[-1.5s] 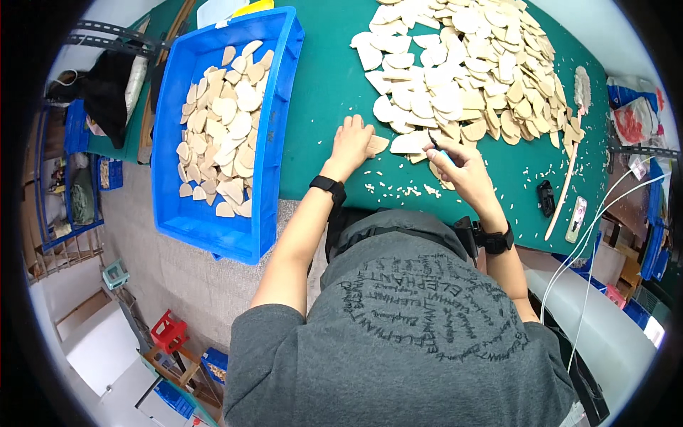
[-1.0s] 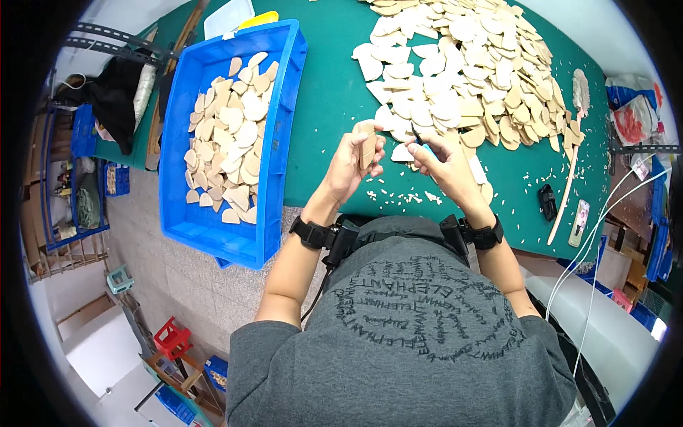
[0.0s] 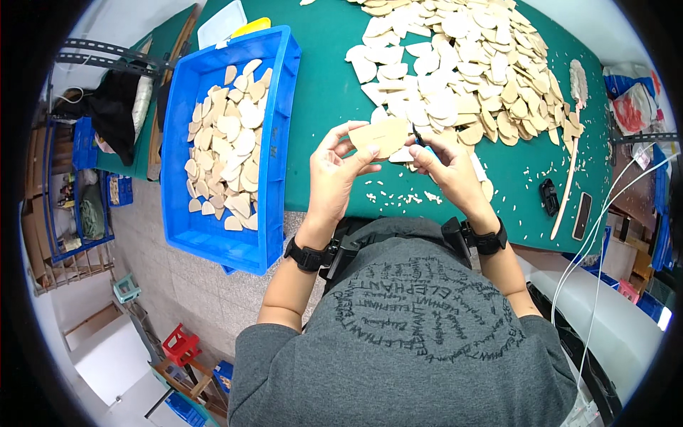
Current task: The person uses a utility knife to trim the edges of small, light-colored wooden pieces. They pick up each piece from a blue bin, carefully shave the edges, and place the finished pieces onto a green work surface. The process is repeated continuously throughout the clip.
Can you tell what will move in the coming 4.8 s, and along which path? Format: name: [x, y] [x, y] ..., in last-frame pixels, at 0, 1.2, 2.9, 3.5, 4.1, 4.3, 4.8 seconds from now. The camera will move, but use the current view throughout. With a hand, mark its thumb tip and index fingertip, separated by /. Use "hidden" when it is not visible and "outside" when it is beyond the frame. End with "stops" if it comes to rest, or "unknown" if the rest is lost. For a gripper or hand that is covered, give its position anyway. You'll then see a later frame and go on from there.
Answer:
blue-handled cutters: [424, 145] [435, 136] [426, 141] [431, 137] [450, 138] [442, 130] [430, 134]
half-round wooden piece: [380, 138] [283, 117] hidden hidden hidden hidden hidden
half-round wooden piece: hidden hidden [389, 134] [262, 119] hidden hidden hidden
half-round wooden piece: hidden hidden hidden hidden [401, 87] [386, 103] [389, 132]
left hand: [376, 147]/[365, 124] [289, 127]/[272, 114] [391, 137]/[388, 121] [267, 119]/[254, 109] [390, 86]/[392, 81] [392, 97]/[392, 100] [399, 139]/[397, 115]
right hand: [413, 151]/[407, 143] [423, 139]/[420, 142] [414, 146]/[411, 134] [420, 141]/[418, 139] [441, 140]/[437, 141] [432, 130]/[430, 128] [420, 140]/[416, 129]

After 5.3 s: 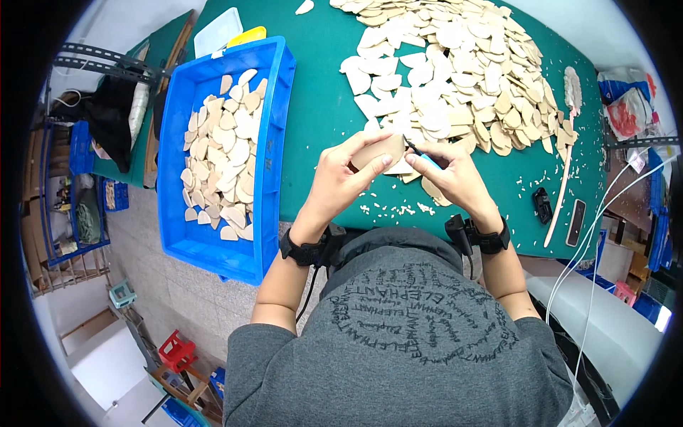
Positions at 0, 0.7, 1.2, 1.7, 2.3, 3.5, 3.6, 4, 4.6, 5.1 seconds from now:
blue-handled cutters: [422, 155] [431, 148] [432, 150] [425, 148] [424, 149] [435, 143] [432, 144] [444, 145] [441, 139] [431, 147]
half-round wooden piece: [372, 128] [372, 128] [383, 127] [384, 144] [383, 146] [242, 128] hidden hidden hidden hidden
half-round wooden piece: [365, 105] [365, 105] [365, 105] [365, 105] [365, 105] [365, 105] [365, 105] [367, 105] [399, 124] [390, 136]
left hand: [389, 161]/[388, 136] [283, 121]/[267, 111] [393, 127]/[388, 122] [392, 145]/[384, 129] [391, 147]/[383, 131] [259, 122]/[241, 117] [304, 112]/[293, 107] [380, 106]/[367, 103] [400, 133]/[394, 122] [394, 143]/[387, 131]
right hand: [410, 160]/[406, 150] [422, 154]/[419, 152] [420, 155]/[420, 147] [411, 156]/[412, 138] [412, 157]/[409, 139] [423, 148]/[421, 145] [420, 147]/[417, 145] [431, 146]/[431, 138] [430, 142]/[427, 136] [418, 152]/[418, 142]

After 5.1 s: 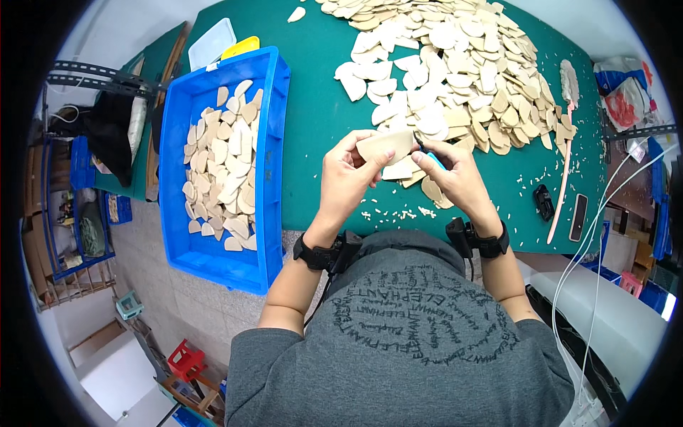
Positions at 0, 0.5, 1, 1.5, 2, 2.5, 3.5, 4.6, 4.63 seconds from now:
blue-handled cutters: [428, 153] [428, 154] [442, 148] [447, 150] [425, 154] [420, 162] [446, 148] [429, 158] [428, 157]
half-round wooden piece: [382, 113] [382, 113] [382, 113] [389, 113] [384, 144] [384, 164] hidden hidden hidden
left hand: [391, 151]/[383, 139] [388, 151]/[381, 140] [276, 122]/[248, 120] [390, 119]/[382, 117] [396, 153]/[390, 131] [396, 162]/[391, 141] [385, 123]/[370, 114] [392, 155]/[391, 137] [392, 156]/[392, 138]
right hand: [415, 159]/[415, 148] [415, 156]/[414, 150] [429, 152]/[427, 150] [436, 153]/[434, 150] [414, 160]/[409, 152] [410, 169]/[405, 155] [435, 152]/[432, 150] [419, 165]/[416, 150] [419, 166]/[416, 150]

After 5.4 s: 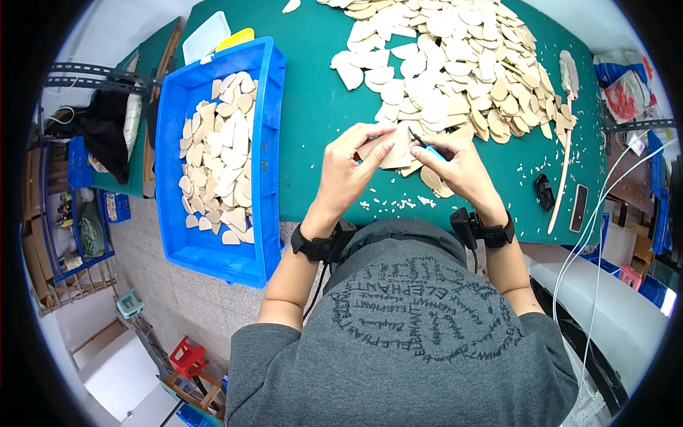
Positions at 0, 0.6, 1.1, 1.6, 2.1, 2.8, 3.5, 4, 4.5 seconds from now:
blue-handled cutters: [428, 147] [430, 140] [462, 142] [470, 141] [441, 138] [443, 145] [414, 145] [385, 172] [390, 180]
half-round wooden piece: [390, 145] [366, 144] hidden hidden hidden hidden hidden hidden hidden
half-round wooden piece: hidden hidden hidden [419, 115] [403, 137] [403, 143] [383, 172] [339, 169] [345, 168]
left hand: [389, 144]/[390, 132] [352, 139]/[360, 124] [322, 106]/[314, 100] [429, 121]/[427, 112] [399, 143]/[398, 125] [396, 152]/[395, 135] [369, 166]/[381, 150] [329, 172]/[337, 152] [336, 175]/[339, 152]
right hand: [415, 154]/[412, 140] [409, 145]/[412, 146] [447, 144]/[448, 143] [459, 140]/[456, 138] [430, 145]/[429, 128] [430, 150]/[429, 137] [395, 158]/[396, 150] [360, 186]/[374, 160] [367, 188]/[384, 161]

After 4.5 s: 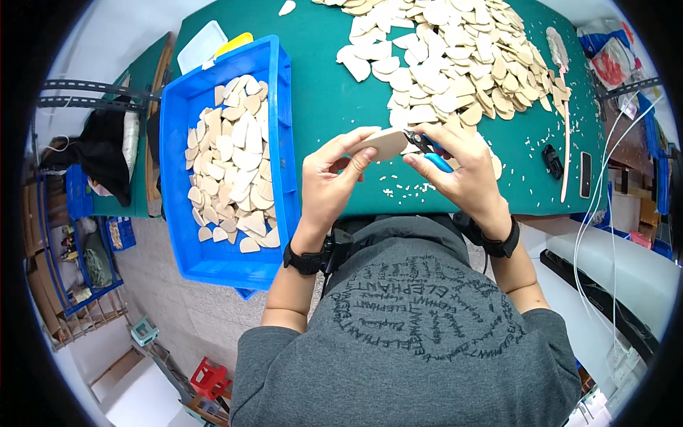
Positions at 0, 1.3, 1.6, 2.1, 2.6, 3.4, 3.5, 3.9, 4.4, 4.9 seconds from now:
blue-handled cutters: [428, 151] [496, 132] [464, 132] [442, 126] [437, 120] [457, 95] [464, 96] [480, 133] [469, 139] [464, 150]
half-round wooden piece: hidden [416, 114] [425, 112] [400, 111] [396, 105] [286, 138] [269, 142] hidden hidden hidden
half-round wooden piece: hidden hidden hidden hidden hidden [409, 113] [409, 113] [398, 117] [446, 120] [472, 140]
left hand: [374, 152]/[374, 130] [420, 124]/[411, 113] [422, 110]/[411, 95] [399, 111]/[384, 96] [395, 107]/[380, 92] [291, 135]/[281, 123] [265, 138]/[251, 127] [397, 123]/[379, 109] [394, 108]/[394, 95] [436, 110]/[438, 94]
right hand: [407, 161]/[419, 133] [482, 131]/[483, 121] [449, 134]/[448, 122] [425, 130]/[427, 116] [418, 123]/[420, 113] [441, 93]/[436, 100] [452, 92]/[447, 99] [465, 126]/[464, 128] [456, 138]/[463, 130] [447, 154]/[459, 141]

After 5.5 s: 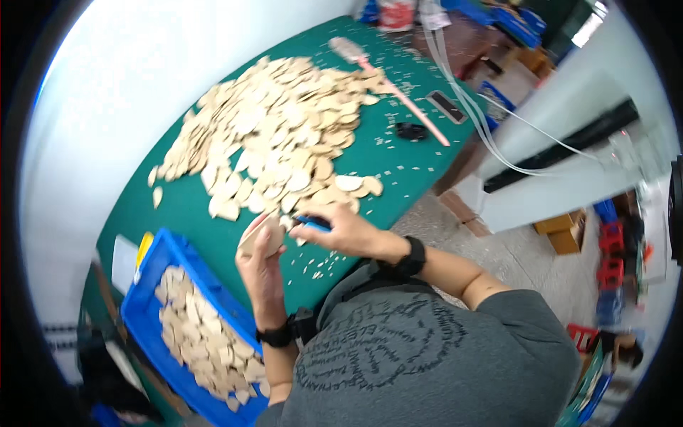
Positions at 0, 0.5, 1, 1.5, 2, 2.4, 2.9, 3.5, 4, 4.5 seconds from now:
blue-handled cutters: [312, 222] [292, 228] [289, 221] [292, 207] [326, 188] [294, 210] [282, 215] [288, 200] [309, 181] [289, 206]
half-round wooden piece: [265, 237] [249, 254] [247, 247] [208, 283] hidden hidden hidden hidden hidden hidden
half-round wooden piece: [303, 234] [303, 234] [303, 234] [303, 234] [307, 233] [265, 228] [252, 236] [224, 262] hidden hidden
half-round wooden piece: hidden hidden hidden [276, 223] [276, 223] [276, 223] [276, 223] [276, 223] [281, 223] [244, 240]
left hand: [264, 229]/[263, 214] [262, 239]/[258, 230] [261, 233]/[256, 227] [220, 285]/[210, 282] [312, 241]/[303, 227] [265, 224]/[259, 220] [255, 232]/[248, 228] [224, 263]/[216, 260] [292, 231]/[274, 229] [247, 245]/[253, 249]
right hand: [295, 236]/[298, 223] [285, 238]/[282, 234] [281, 231]/[280, 228] [284, 211]/[286, 218] [317, 186]/[315, 193] [296, 221]/[292, 219] [278, 226]/[274, 220] [280, 206]/[281, 211] [304, 183]/[305, 190] [286, 214]/[290, 216]

